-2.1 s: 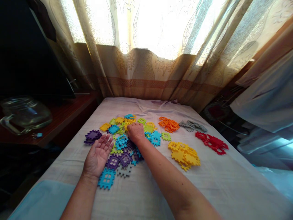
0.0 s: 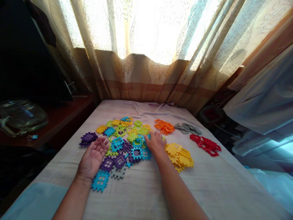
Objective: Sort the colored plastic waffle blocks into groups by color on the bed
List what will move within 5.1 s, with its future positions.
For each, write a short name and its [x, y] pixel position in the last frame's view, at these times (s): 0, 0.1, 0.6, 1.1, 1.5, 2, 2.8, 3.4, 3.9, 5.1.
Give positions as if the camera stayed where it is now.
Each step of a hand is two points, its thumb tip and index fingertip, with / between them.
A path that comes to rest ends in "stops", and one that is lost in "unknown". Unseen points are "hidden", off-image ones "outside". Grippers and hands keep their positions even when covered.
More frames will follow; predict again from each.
pile of yellow waffle blocks: [179, 156] [179, 156] [179, 156] [179, 156] [181, 150] [182, 141] stops
small yellow waffle block: hidden hidden hidden [149, 133] [149, 133] [149, 133] [150, 135] [179, 138] hidden hidden
yellow window waffle block: hidden hidden [132, 131] [132, 131] [132, 131] [132, 131] [132, 131] [132, 131] [132, 131] [183, 138]
right hand: [144, 136]/[148, 133] [143, 136]/[147, 134] [145, 139]/[149, 134] [149, 153]/[148, 144] [168, 155]/[165, 148] [172, 143]/[169, 138] [153, 136]/[151, 135] [184, 138]/[182, 138] [160, 133]/[157, 130] [185, 136]/[184, 135]

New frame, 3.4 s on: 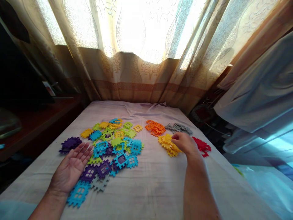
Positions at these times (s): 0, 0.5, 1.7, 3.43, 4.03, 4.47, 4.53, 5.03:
yellow window waffle block: [119, 135] [119, 135] [172, 139] hidden hidden hidden hidden hidden
yellow window waffle block: [138, 128] [138, 128] [138, 128] [138, 128] [138, 128] [137, 129] [136, 129] [172, 137]
solid yellow waffle block: [87, 133] [87, 133] [87, 133] [87, 133] [85, 132] [96, 135] [96, 136] [101, 144]
yellow open-frame waffle block: [118, 123] [118, 123] [118, 123] [121, 124] [108, 146] stops
turquoise waffle block: [114, 121] [114, 121] [114, 121] [118, 124] [107, 155] stops
left hand: [75, 149]/[83, 142] [76, 150]/[83, 143] [75, 150]/[83, 143] [123, 128]/[123, 124] [93, 131]/[90, 129] [97, 137]/[96, 133] [98, 139]/[97, 134] [100, 148]/[94, 137]
right hand: [173, 140]/[171, 139] [149, 135]/[146, 132] [175, 138]/[174, 136] [147, 139]/[145, 138] [141, 130]/[139, 128] [137, 131]/[139, 128] [137, 131]/[139, 127] [173, 137]/[173, 133]

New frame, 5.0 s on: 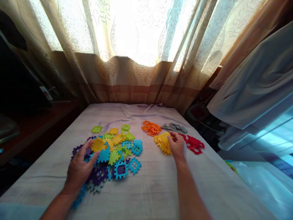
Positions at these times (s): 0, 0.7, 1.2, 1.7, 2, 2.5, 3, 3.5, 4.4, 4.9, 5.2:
solid yellow waffle block: [98, 145] [117, 159] [168, 140] [165, 141] hidden hidden hidden hidden hidden hidden hidden
yellow open-frame waffle block: [103, 147] [103, 147] [103, 147] [103, 147] [103, 147] [112, 146] [147, 141] hidden hidden hidden hidden
yellow waffle block: [118, 139] [118, 139] [118, 139] [118, 139] [118, 139] [118, 139] [118, 139] [118, 139] [129, 137] [157, 146] [158, 147]
left hand: [97, 150]/[91, 139] [115, 167]/[113, 151] [101, 158]/[101, 147] [101, 159]/[102, 156] [104, 162]/[106, 155] [107, 165]/[110, 157] stops
right hand: [168, 136]/[167, 133] [121, 154]/[120, 150] [172, 137]/[170, 136] [167, 136]/[166, 134] [129, 147]/[125, 144] [116, 149]/[116, 144] [152, 138]/[151, 140] [146, 136]/[145, 134] [131, 137]/[130, 138] [162, 146]/[160, 147] [163, 144]/[162, 142]

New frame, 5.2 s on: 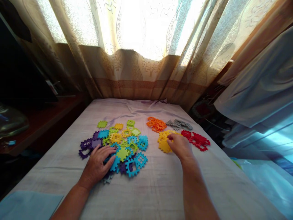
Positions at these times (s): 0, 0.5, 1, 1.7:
right hand: [170, 139]/[168, 138] [134, 137]/[132, 133] [132, 136]/[133, 128] [171, 137]/[172, 132]

